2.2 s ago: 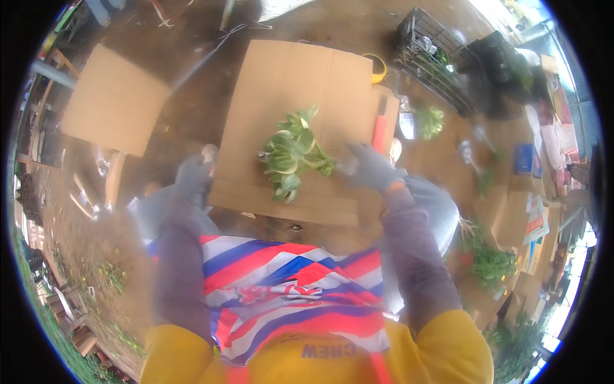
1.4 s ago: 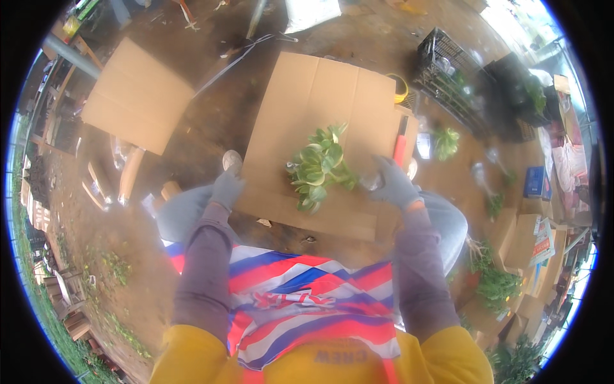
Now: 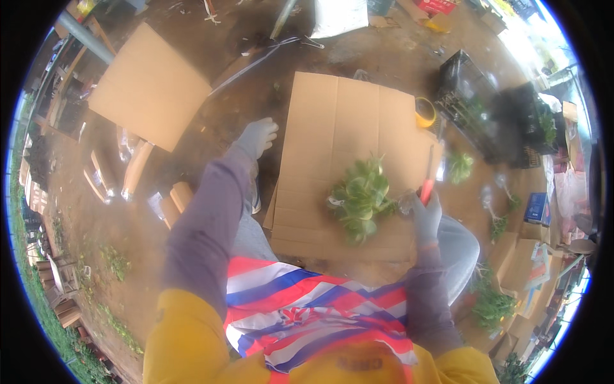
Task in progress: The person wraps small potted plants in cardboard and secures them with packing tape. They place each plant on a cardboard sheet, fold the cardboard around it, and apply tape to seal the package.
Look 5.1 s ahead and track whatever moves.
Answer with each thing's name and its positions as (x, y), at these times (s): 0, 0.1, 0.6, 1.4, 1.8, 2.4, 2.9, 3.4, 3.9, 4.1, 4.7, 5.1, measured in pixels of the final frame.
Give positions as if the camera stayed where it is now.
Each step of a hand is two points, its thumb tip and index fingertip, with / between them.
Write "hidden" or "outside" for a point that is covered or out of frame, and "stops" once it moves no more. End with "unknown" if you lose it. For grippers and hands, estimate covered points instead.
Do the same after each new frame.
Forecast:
pink utility knife: (427, 187) (427, 189) (428, 190) (336, 102) (328, 104) (328, 101) (334, 101) (338, 95) (333, 110) (329, 106) (327, 147) (327, 150)
left hand: (271, 120)/(274, 119) (285, 121)/(285, 120) (300, 107)/(299, 109) (309, 80)/(306, 82) (314, 75)/(315, 77) (315, 71)/(315, 73) (314, 73)/(313, 71) (318, 73)/(317, 72) (313, 74)/(311, 72) (309, 72)/(307, 72) (311, 73)/(305, 75) (311, 66)/(309, 69)
right hand: (416, 194)/(420, 193) (417, 195)/(421, 195) (416, 198)/(420, 195) (332, 98)/(334, 78) (324, 99)/(331, 77) (325, 95)/(326, 83) (328, 86)/(327, 81) (329, 86)/(328, 85) (326, 100)/(323, 90) (323, 98)/(318, 93) (319, 142)/(320, 128) (318, 135)/(326, 146)

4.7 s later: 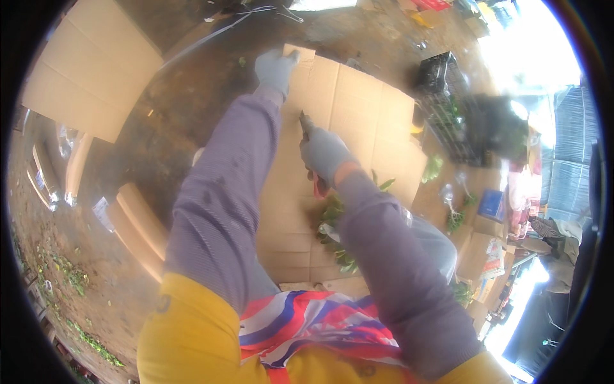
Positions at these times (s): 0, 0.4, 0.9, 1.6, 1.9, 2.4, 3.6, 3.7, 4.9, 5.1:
large cardboard sheet: (331, 163) (328, 163) (331, 159) (339, 158) (330, 148) (328, 148) (325, 147) (325, 148) (333, 147) (333, 148)
pink utility knife: (313, 156) (312, 158) (313, 159) (320, 160) (304, 198) (310, 195) (303, 221) (299, 216) (301, 265) (314, 264)
left hand: (298, 56)/(288, 56) (301, 48)/(296, 50) (291, 108)/(283, 111) (301, 93)/(293, 95) (299, 83)/(292, 87) (274, 155)/(265, 149) (272, 158)/(265, 156) (271, 160)/(263, 158) (289, 141)/(284, 140) (291, 145)/(284, 139)
right hand: (304, 149)/(304, 128) (304, 139)/(309, 150) (300, 140)/(298, 148) (299, 157)/(301, 162) (281, 189)/(288, 193) (299, 181)/(300, 186) (299, 219)/(303, 217) (293, 211)/(297, 209) (294, 252)/(296, 250) (301, 261)/(303, 261)

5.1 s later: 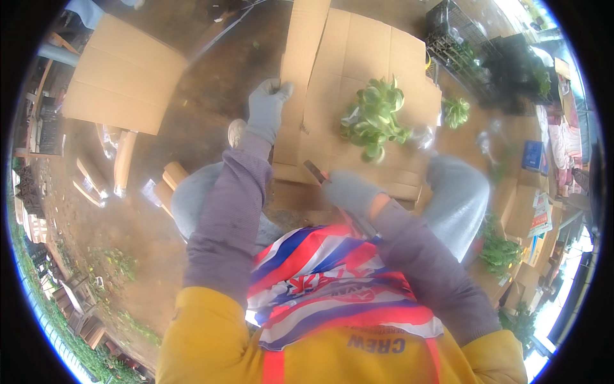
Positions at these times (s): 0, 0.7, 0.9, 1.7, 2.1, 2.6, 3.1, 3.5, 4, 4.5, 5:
large cardboard sheet: (347, 96) (344, 98) (345, 98) (363, 95) stops
pink utility knife: (336, 195) (323, 201) (319, 199) (378, 194) (402, 187) (435, 153) (433, 156) (426, 155) (423, 157) (419, 157) (404, 155)
narrow cardboard strip: (298, 72) (294, 84) (300, 85) (221, 91) (195, 102) (201, 125) stops
left hand: (294, 86)/(289, 84) (286, 134)/(280, 134) (286, 137)/(279, 137) (242, 122)/(236, 121) (226, 133)/(220, 134) (391, 228)/(386, 210) (388, 208)/(378, 205) (390, 209)/(378, 200) (391, 212)/(378, 197) (391, 213)/(378, 194) (387, 208)/(375, 190)
right hand: (321, 190)/(326, 194) (310, 194)/(317, 196) (301, 190)/(310, 189) (369, 200)/(360, 181) (391, 182)/(375, 177) (423, 129)/(407, 115) (427, 144)/(399, 128) (406, 154)/(397, 133) (413, 149)/(392, 142) (406, 163)/(394, 135) (390, 161)/(377, 155)

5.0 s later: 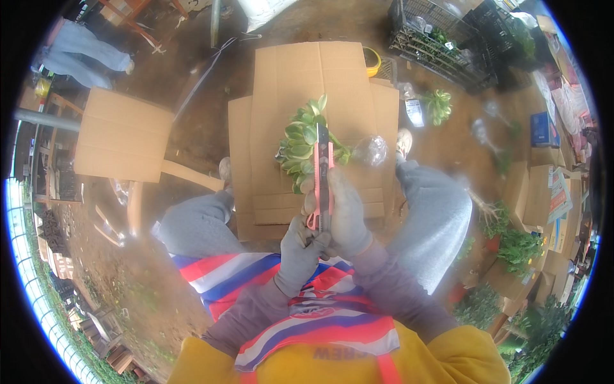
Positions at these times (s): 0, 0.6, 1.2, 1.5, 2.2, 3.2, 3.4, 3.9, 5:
pink utility knife: (323, 178) (406, 94) (387, 74) (384, 68) stops
left hand: (324, 232)/(314, 216) (224, 157)/(223, 147) (230, 140)/(231, 137) (208, 141)/(211, 137) (353, 211)/(356, 196) (343, 199)/(342, 192) (338, 198)/(336, 194) (340, 202)/(334, 193) (346, 188)/(337, 181)
right hand: (319, 185)/(312, 181) (409, 81)/(404, 84) (388, 72)/(386, 67) (388, 70)/(393, 67) (363, 170)/(367, 128) (354, 178)/(353, 154) (348, 182)/(352, 151) (359, 175)/(360, 148) (376, 188)/(359, 156)

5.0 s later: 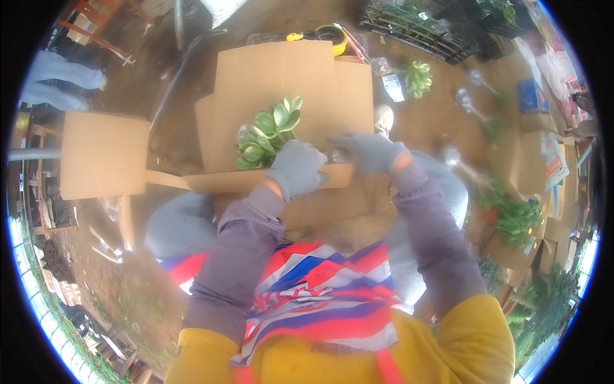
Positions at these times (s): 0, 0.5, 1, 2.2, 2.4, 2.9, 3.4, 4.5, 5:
large cardboard sheet: (276, 120) (274, 117) (273, 115) (269, 120) (268, 116) (267, 114) (270, 111) (263, 118) (265, 118)
leafy plant with wrapped roots: (273, 132) (272, 137) (266, 151) (262, 144) (262, 137) (263, 118) stops
left hand: (323, 176)/(313, 170) (321, 183)/(311, 177) (318, 187)/(318, 184) (330, 169)/(329, 158) (330, 163)/(336, 146) (326, 145)/(335, 128) (323, 143)/(322, 138) (318, 146)/(318, 123) (318, 146)/(317, 128)
right hand: (357, 171)/(334, 140) (338, 132)/(328, 117) (263, 118)/(271, 117) (245, 133)/(266, 131) (251, 125)/(265, 127) (255, 112)/(264, 113) (341, 158)/(332, 115) (339, 164)/(329, 126) (352, 89)/(349, 61)

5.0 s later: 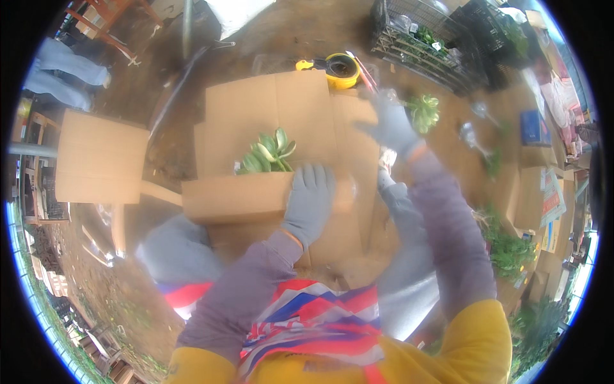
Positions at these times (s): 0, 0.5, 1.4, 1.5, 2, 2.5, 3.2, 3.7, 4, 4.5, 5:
large cardboard sheet: (267, 149) (269, 145) (268, 150) (268, 149) (268, 148) (269, 150) (269, 151) (253, 158) (257, 165) (258, 175) (258, 174)
leafy plant with wrapped roots: (269, 156) (269, 156) (269, 156) (269, 156) (269, 156) (269, 156) (269, 156) (250, 178) (262, 185) (247, 189) (239, 190)
yellow tape dispenser: (340, 70) (339, 56) (384, 177) (402, 209) (376, 242) (358, 118) (363, 125) stops
left hand: (320, 188)/(320, 169) (327, 204)/(327, 180) (322, 188)/(321, 180) (321, 188)/(320, 180) (320, 190)/(320, 176) (318, 192)/(321, 180) (312, 198)/(314, 186) (321, 223)/(316, 206) (303, 234)/(310, 218) (247, 233)/(260, 216) (250, 234)/(260, 214)
right hand: (360, 130)/(359, 99) (347, 66)/(343, 60) (392, 162)/(383, 150) (408, 204)/(397, 181) (373, 225)/(376, 210) (352, 154)/(351, 131) (338, 204)/(335, 174) (282, 170)/(285, 162) (286, 178)/(290, 158) (266, 177)/(275, 157) (246, 188)/(268, 155)

